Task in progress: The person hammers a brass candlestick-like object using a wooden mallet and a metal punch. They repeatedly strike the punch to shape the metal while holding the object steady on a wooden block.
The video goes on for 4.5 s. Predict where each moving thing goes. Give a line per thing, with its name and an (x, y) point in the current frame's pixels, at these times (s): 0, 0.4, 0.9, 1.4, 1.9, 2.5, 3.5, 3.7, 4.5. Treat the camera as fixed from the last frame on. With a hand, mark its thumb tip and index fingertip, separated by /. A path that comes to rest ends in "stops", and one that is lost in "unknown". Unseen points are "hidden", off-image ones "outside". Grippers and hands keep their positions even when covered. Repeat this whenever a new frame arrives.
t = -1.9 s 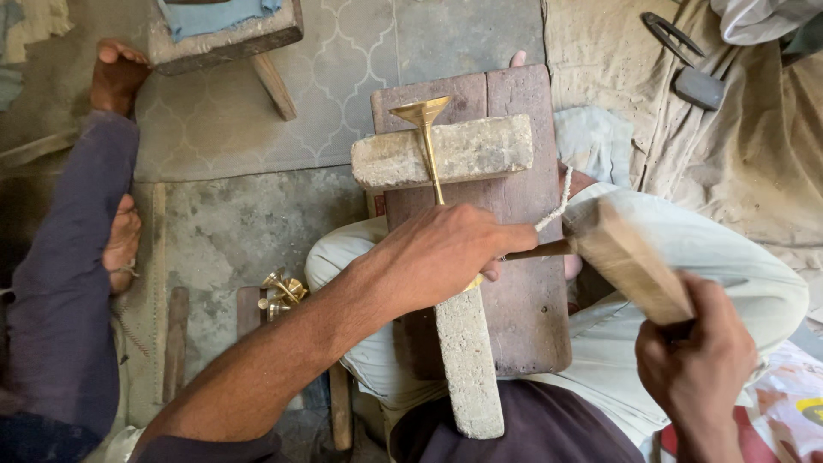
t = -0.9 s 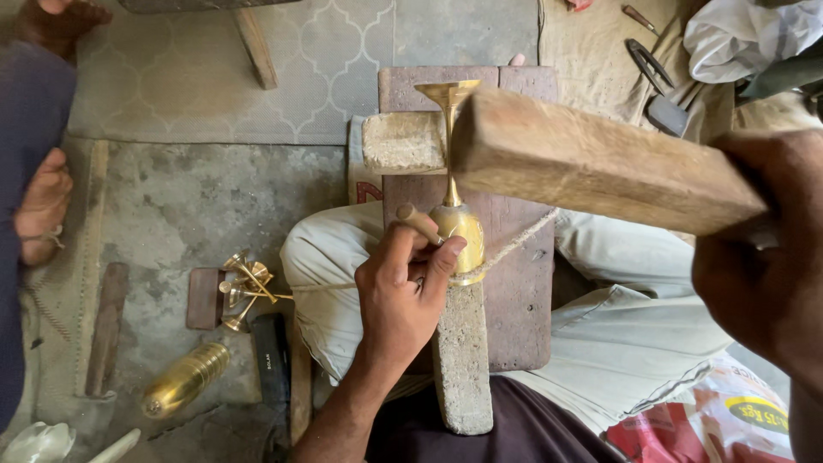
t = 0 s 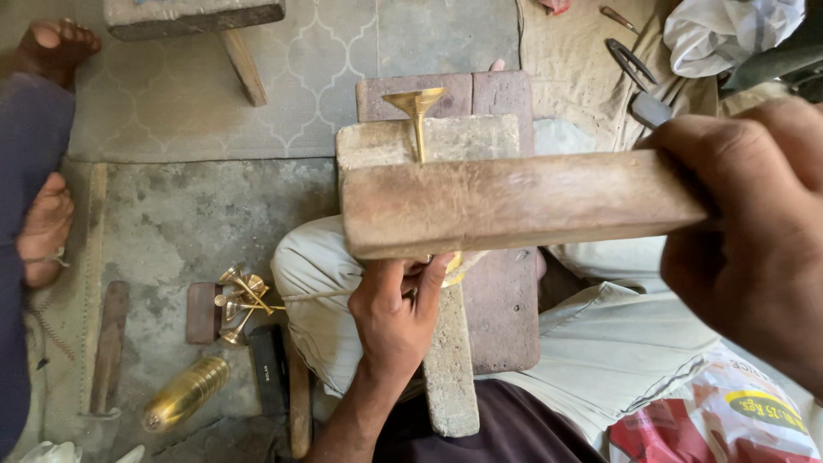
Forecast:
wooden block mallet: (527, 203) (504, 227) (554, 205) (624, 193) (572, 231) (525, 99) (540, 107) (571, 106) (736, 234)
metal punch: hidden hidden hidden (363, 229) (456, 232) (414, 227) (420, 227) (447, 227) (503, 244)
left hand: (444, 260)/(425, 257) (448, 267)/(429, 264) (465, 259)/(443, 247) (410, 238)/(388, 230) (462, 265)/(458, 230) (446, 251)/(429, 239) (453, 248)/(429, 237) (465, 255)/(447, 236) (483, 271)/(488, 247)
right hand: (704, 199)/(667, 131) (631, 211)/(612, 156) (672, 215)/(657, 157) (698, 228)/(686, 175) (639, 236)/(620, 198) (630, 162)/(589, 102) (658, 164)/(620, 100) (687, 156)/(643, 111) (669, 291)/(711, 269)

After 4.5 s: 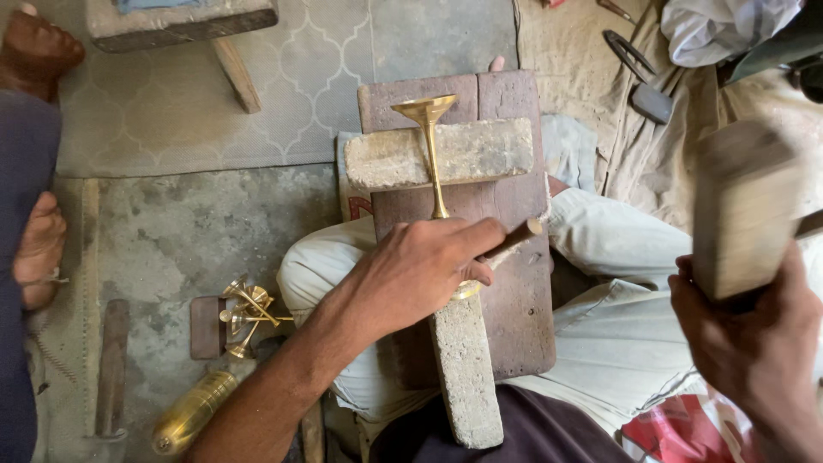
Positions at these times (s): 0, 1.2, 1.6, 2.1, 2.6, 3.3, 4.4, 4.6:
wooden block mallet: (743, 219) (473, 179) (601, 186) (653, 249) (776, 121) (701, 278) (574, 179) (582, 203)
metal punch: (509, 242) hidden (470, 222) (439, 182) (476, 190) (525, 253) (453, 206) (462, 214)
left hand: (490, 270)/(494, 245) (451, 255)/(428, 258) (466, 248)/(462, 224) (460, 220)/(444, 198) (485, 236)/(465, 201) (479, 242)/(506, 248) (471, 244)/(451, 216) (470, 244)/(459, 213)
right hand: (677, 279)/(719, 255) (643, 180)/(607, 98) (688, 204)/(672, 160) (637, 304)/(663, 277) (678, 226)/(715, 178) (633, 302)/(664, 286) (674, 216)/(674, 182) (680, 238)/(682, 190)

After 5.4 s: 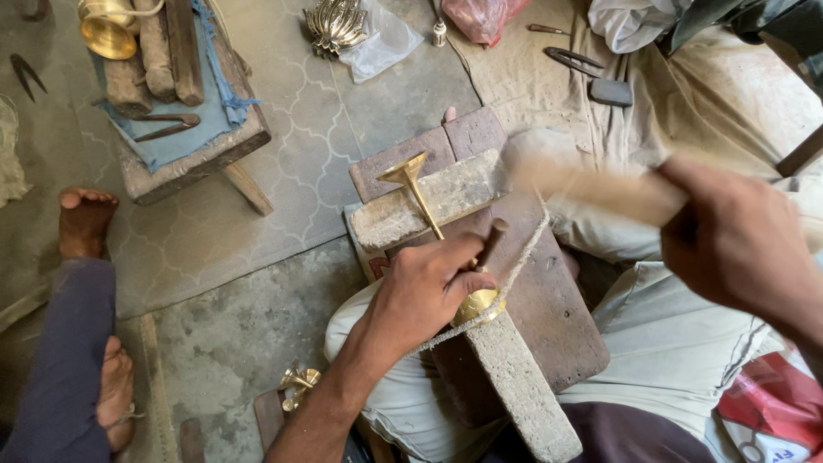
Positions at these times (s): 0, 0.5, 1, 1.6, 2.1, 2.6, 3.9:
wooden block mallet: (607, 193) (680, 296) (633, 301) (645, 192) (665, 161) (605, 234) (516, 170)
metal punch: (490, 246) (533, 292) (526, 305) (485, 249) (494, 255) (415, 278) (450, 268)
left hand: (497, 283)/(486, 256) (490, 290)/(513, 293) (490, 300)/(509, 291) (498, 288)/(482, 247) (503, 292)/(489, 256) (450, 282)/(433, 269) (476, 291)/(456, 273)
right hand: (658, 225)/(654, 187) (633, 315)/(651, 295) (650, 310)/(669, 293) (684, 232)/(694, 194) (666, 224)/(662, 177) (684, 243)/(670, 207) (622, 159)/(564, 124)

